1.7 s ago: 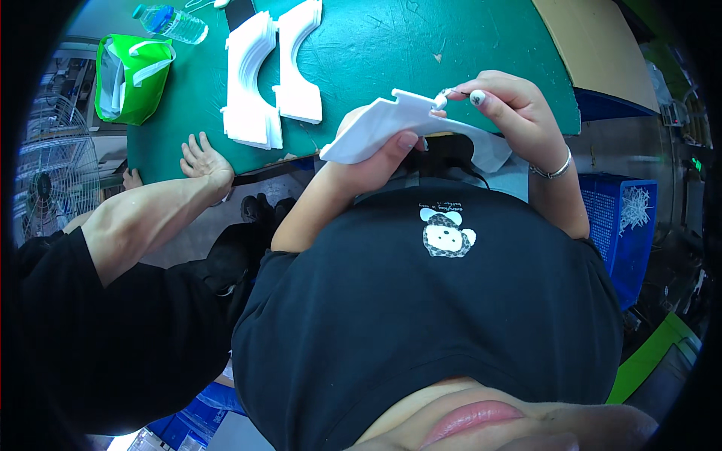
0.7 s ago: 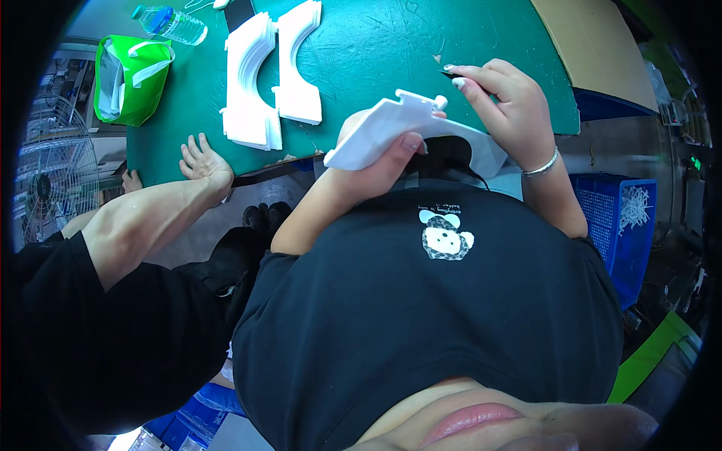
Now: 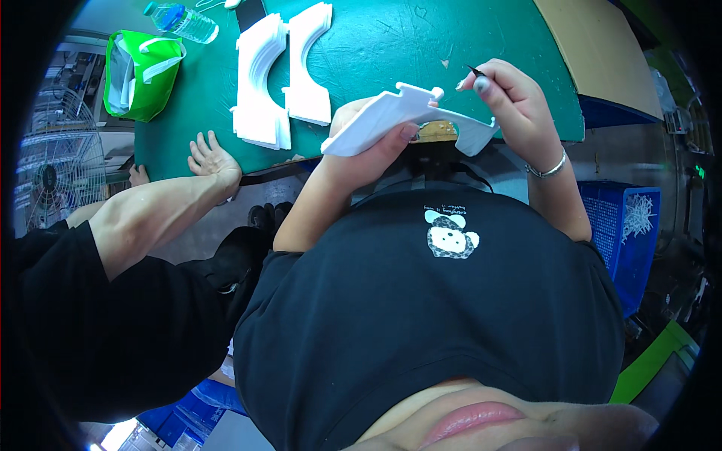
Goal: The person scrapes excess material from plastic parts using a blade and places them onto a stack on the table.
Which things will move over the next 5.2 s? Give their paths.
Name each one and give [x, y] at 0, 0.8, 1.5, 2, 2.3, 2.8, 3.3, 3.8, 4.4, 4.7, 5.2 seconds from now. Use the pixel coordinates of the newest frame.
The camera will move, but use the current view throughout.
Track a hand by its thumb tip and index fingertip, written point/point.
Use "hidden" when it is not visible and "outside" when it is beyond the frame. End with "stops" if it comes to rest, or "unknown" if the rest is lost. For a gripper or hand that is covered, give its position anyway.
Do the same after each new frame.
white arched plastic part: [408, 109] [440, 119] [374, 77] [384, 103] [381, 127] [387, 142] [382, 160] [386, 156] [373, 79] [360, 65] [377, 86]
black scraping blade: [477, 73] [495, 78] [526, 53] [504, 52] [473, 99] [456, 125] [454, 144] [456, 142] [494, 77] [504, 58] [489, 85]
left hand: [415, 123]/[422, 111] [449, 140]/[447, 129] [371, 96]/[380, 69] [379, 126]/[390, 95] [393, 147]/[387, 120] [398, 171]/[400, 139] [403, 185]/[413, 155] [406, 182]/[418, 155] [357, 92]/[358, 68] [325, 75]/[331, 58] [326, 86]/[388, 63]
right hand: [478, 86]/[467, 83] [476, 95]/[473, 99] [504, 52]/[499, 40] [510, 63]/[487, 53] [457, 119]/[461, 109] [448, 145]/[458, 136] [452, 160]/[462, 157] [452, 156]/[463, 159] [484, 55]/[502, 55] [489, 58]/[485, 61] [472, 92]/[462, 82]

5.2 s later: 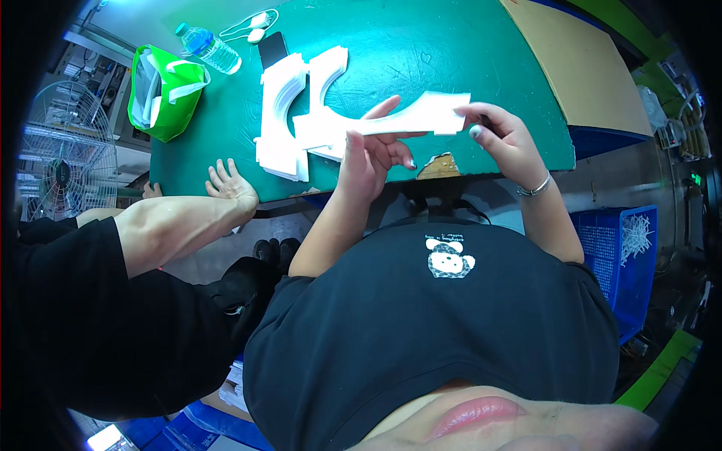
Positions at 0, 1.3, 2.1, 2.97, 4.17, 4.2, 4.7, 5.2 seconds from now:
white arched plastic part: [389, 123] [416, 150] [387, 181] [360, 110] [403, 106] [402, 106] [444, 127] [444, 137]
black scraping blade: [485, 121] hidden [469, 113] [466, 114] [489, 96] [499, 92] [525, 99] [516, 107]
left hand: [347, 121]/[399, 103] [377, 155]/[409, 132] [423, 164]/[438, 136] [406, 132]/[406, 123] [413, 130]/[425, 119] [410, 127]/[419, 114] [412, 146]/[434, 120] [406, 149]/[434, 122]
right hand: [471, 128]/[462, 119] [488, 110]/[475, 119] [458, 118]/[458, 125] [455, 117]/[463, 133] [472, 104]/[480, 112] [481, 98]/[493, 110] [513, 107]/[512, 110] [510, 114]/[518, 123]

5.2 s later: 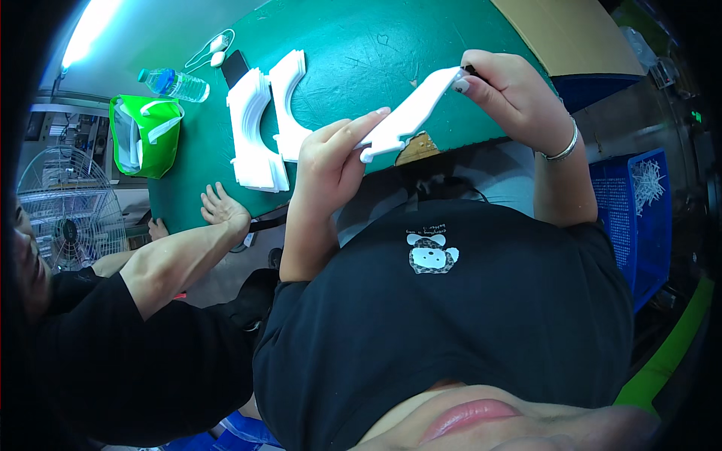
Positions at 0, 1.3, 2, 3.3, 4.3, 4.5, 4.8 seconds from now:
white arched plastic part: [400, 121] [308, 107] [368, 86] [377, 90] [398, 135] [351, 103] [282, 92]
black scraping blade: [469, 70] [413, 125] [417, 127] [428, 135] [471, 93] [488, 86] [504, 79]
left hand: [365, 142]/[385, 108] [281, 96]/[317, 77] [363, 104]/[371, 79] [377, 101]/[392, 91] [380, 160]/[378, 137] [356, 135]/[352, 120] [291, 110]/[269, 102]
right hand: [461, 80]/[479, 87] [405, 144]/[407, 144] [404, 156]/[417, 139] [408, 160]/[416, 153] [455, 103]/[460, 111] [462, 81]/[472, 90] [492, 77]/[509, 87]

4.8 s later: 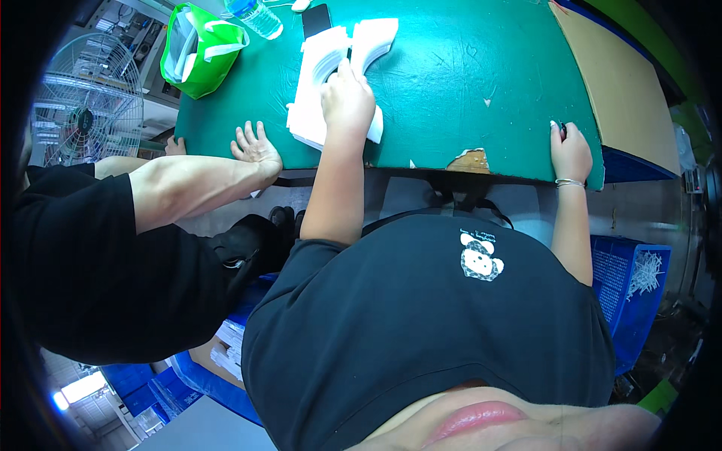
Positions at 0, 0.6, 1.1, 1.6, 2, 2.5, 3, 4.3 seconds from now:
white arched plastic part: [363, 59] [362, 53] [361, 74] stops
black scraping blade: [563, 131] [559, 129] [562, 129] [568, 127] [581, 122] [554, 140] [564, 145] [563, 150]
left hand: [364, 79]/[344, 63] [365, 83]/[356, 55] [440, 103]/[429, 98] [422, 154]/[411, 157] [423, 154]/[412, 157] [412, 154]/[406, 160] [413, 153]/[408, 160] [140, 259]/[251, 288]
right hand: [553, 124]/[564, 139] [555, 121]/[563, 134] [555, 121]/[562, 129] [569, 125]/[568, 112] [573, 117]/[582, 111] [557, 142]/[555, 123] [568, 146]/[564, 128] [563, 147]/[564, 135]

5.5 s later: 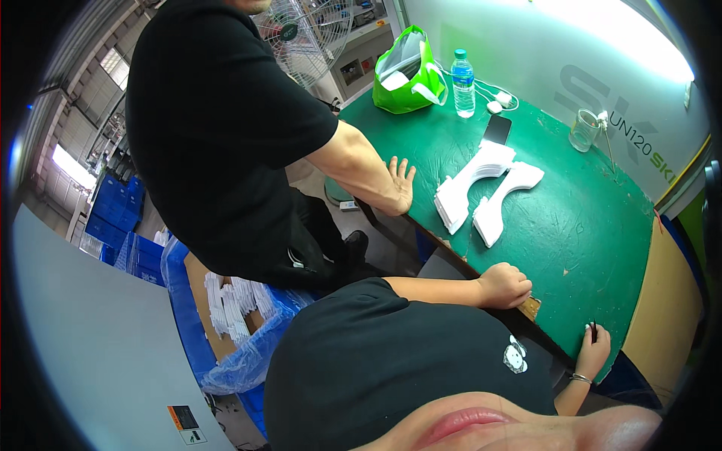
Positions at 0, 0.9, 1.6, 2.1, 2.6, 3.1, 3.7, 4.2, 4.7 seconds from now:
white arched plastic part: hidden hidden [674, 347] [674, 347] [674, 347] [674, 347] [674, 347] [679, 350] [683, 299]
black scraping blade: [593, 333] [591, 324] [593, 329] [595, 325] [592, 326] [588, 326] [658, 340] [678, 327] hidden
left hand: [527, 292]/[518, 290] [525, 293]/[517, 291] [420, 293]/[402, 284] [438, 283]/[419, 280] [462, 290]/[450, 283] [460, 289]/[434, 274] [450, 282]/[422, 272] [459, 285]/[429, 272] [465, 292]/[455, 288]

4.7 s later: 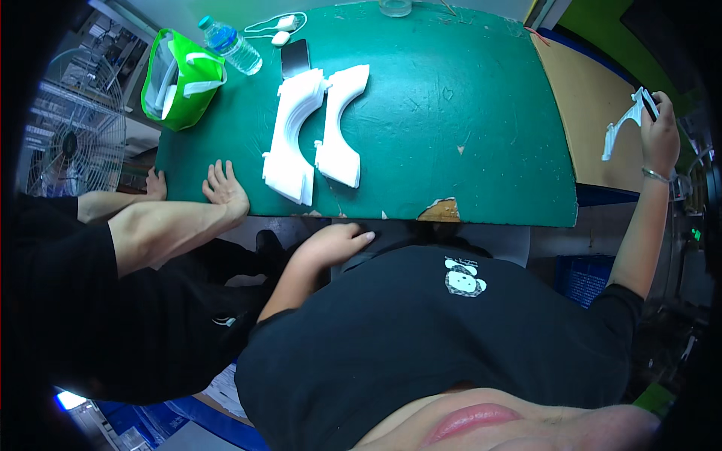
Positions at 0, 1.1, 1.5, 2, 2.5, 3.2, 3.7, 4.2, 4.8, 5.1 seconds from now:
white arched plastic part: [628, 115] [425, 199] [417, 211] [408, 227] [421, 229] [425, 237] [426, 233] stops
black scraping blade: [650, 107] [493, 142] [482, 167] [451, 179] [454, 183] [466, 194] [464, 184] [460, 198] [467, 184] [458, 191]
left hand: [372, 237]/[362, 237] [415, 172]/[439, 165] [411, 184]/[433, 175] [416, 197]/[436, 188] [424, 207]/[439, 194] [427, 214]/[443, 206] [426, 220]/[443, 211] [426, 220]/[440, 211] [425, 219]/[438, 210] [420, 209]/[432, 193]
right hand: [652, 107]/[657, 95] [492, 154]/[477, 148] [479, 171]/[469, 157] [463, 188]/[452, 171] [457, 191]/[451, 174] [467, 201]/[458, 187] [472, 188]/[461, 180] [470, 203]/[455, 198] [476, 190]/[466, 183] [466, 198]/[459, 184]

